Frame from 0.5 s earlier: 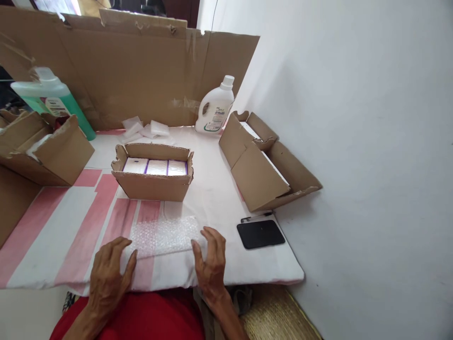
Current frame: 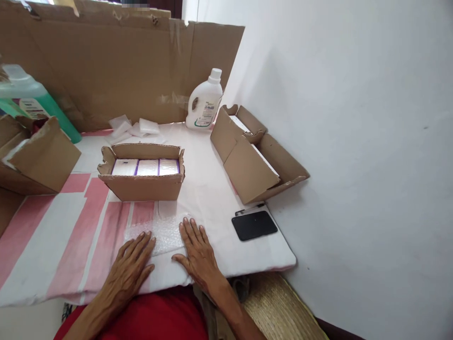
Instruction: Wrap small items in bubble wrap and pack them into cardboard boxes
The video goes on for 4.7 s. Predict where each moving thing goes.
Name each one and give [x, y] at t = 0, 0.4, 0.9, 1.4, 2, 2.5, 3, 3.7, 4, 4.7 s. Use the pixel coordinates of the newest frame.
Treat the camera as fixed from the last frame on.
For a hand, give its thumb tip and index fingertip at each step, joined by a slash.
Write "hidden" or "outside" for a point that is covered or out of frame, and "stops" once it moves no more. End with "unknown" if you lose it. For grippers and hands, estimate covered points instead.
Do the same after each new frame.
bubble wrap sheet: [161, 234] [156, 232] [159, 232] [159, 252] [156, 257] [157, 254] [156, 255] [160, 237] [162, 236] [162, 243]
left hand: [149, 263]/[154, 243] [133, 258]/[144, 247] [137, 262]/[147, 261] [141, 282]/[149, 267] [137, 278]/[151, 274] [138, 280]/[151, 274] [134, 274]/[147, 270] [147, 252]/[142, 233] [146, 257]/[156, 250] [152, 245]/[151, 224]
right hand: [172, 255]/[180, 224] [171, 248]/[177, 217] [150, 263]/[150, 246] [166, 285]/[157, 278] [168, 219]/[167, 214] [174, 213]/[170, 215] [167, 294]/[159, 277] [171, 252]/[169, 260] [169, 254]/[170, 257] [175, 247]/[177, 240]

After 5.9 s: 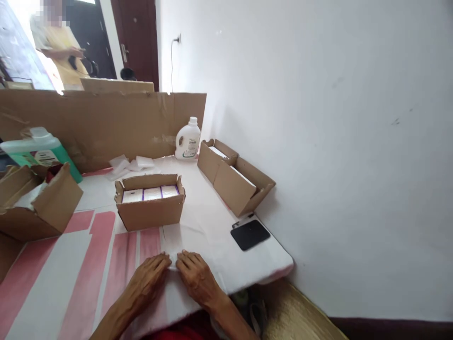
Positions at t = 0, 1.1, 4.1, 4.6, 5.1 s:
bubble wrap sheet: [173, 260] [144, 193] hidden hidden hidden
left hand: [161, 270]/[172, 261] [137, 208]/[138, 191] unknown
right hand: [179, 271]/[174, 264] [147, 194]/[156, 202] unknown

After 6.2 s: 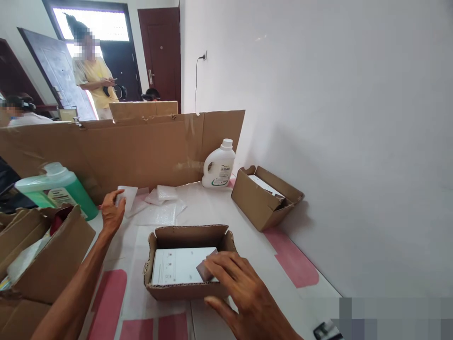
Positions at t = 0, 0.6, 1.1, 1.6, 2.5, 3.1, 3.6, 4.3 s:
cardboard box with white carton: [190, 264] [190, 299] stops
bubble wrap sheet: [127, 198] outside outside outside outside outside outside outside
left hand: [127, 196]/[123, 191] outside outside outside outside outside outside outside

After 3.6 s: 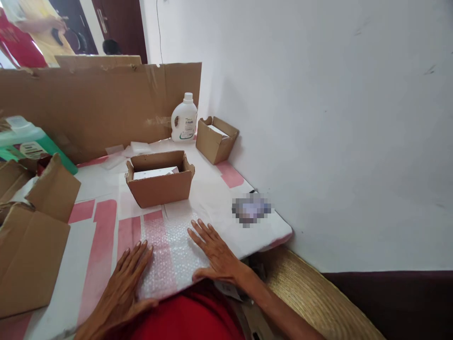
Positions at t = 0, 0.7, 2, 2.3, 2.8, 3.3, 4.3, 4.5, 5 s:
bubble wrap sheet: [170, 257] [171, 268] [170, 251] [173, 245] [168, 244] [173, 238] [177, 253] [176, 252] [175, 246]
left hand: [154, 292]/[152, 252] [134, 292]/[145, 277] [146, 266]/[137, 256] [164, 284]/[167, 259] [156, 265]/[162, 253] [165, 267]/[172, 266] [169, 275]/[163, 283] [171, 269]/[163, 279] [174, 279]/[178, 264]
right hand: [191, 274]/[189, 231] [206, 271]/[199, 258] [198, 244]/[202, 240] [152, 295]/[157, 252] [183, 261]/[188, 229] [176, 267]/[173, 251] [196, 271]/[192, 275] [196, 267]/[192, 272] [193, 262]/[191, 263]

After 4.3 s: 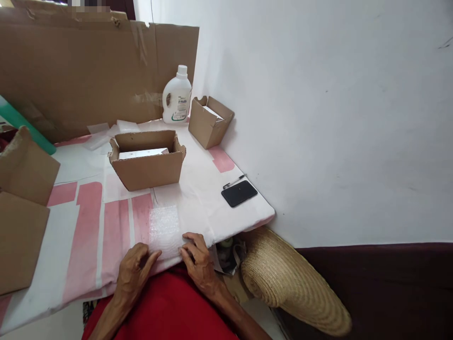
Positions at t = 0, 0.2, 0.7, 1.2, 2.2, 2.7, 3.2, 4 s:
bubble wrap sheet: [166, 232] [165, 232] [163, 226] [162, 222] [163, 219] [163, 212] [149, 141] [28, 151]
left hand: [157, 253]/[151, 260] [159, 247]/[151, 256] [162, 256]/[166, 243] [152, 243]/[160, 236] [162, 226]/[165, 208] [150, 222]/[162, 213] [134, 140]/[141, 130] [101, 146]/[103, 143]
right hand: [184, 248]/[180, 252] [183, 245]/[180, 249] [181, 241]/[179, 241] [178, 238]/[172, 231] [159, 226]/[161, 204] [168, 220]/[165, 214] [154, 134]/[149, 141] [188, 128]/[181, 135]

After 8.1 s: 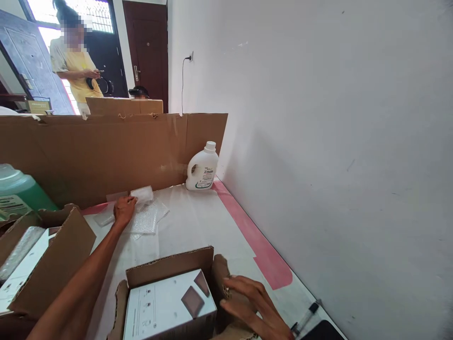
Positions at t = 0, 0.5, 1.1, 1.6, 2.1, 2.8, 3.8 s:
cardboard box with white carton: [175, 304] [176, 325] outside outside outside [125, 320] [125, 320]
bubble wrap sheet: [142, 195] [55, 285] outside outside outside outside outside
left hand: [136, 195]/[133, 193] [1, 333]/[23, 317] unknown
right hand: [236, 333]/[225, 304] outside/[231, 304] unknown

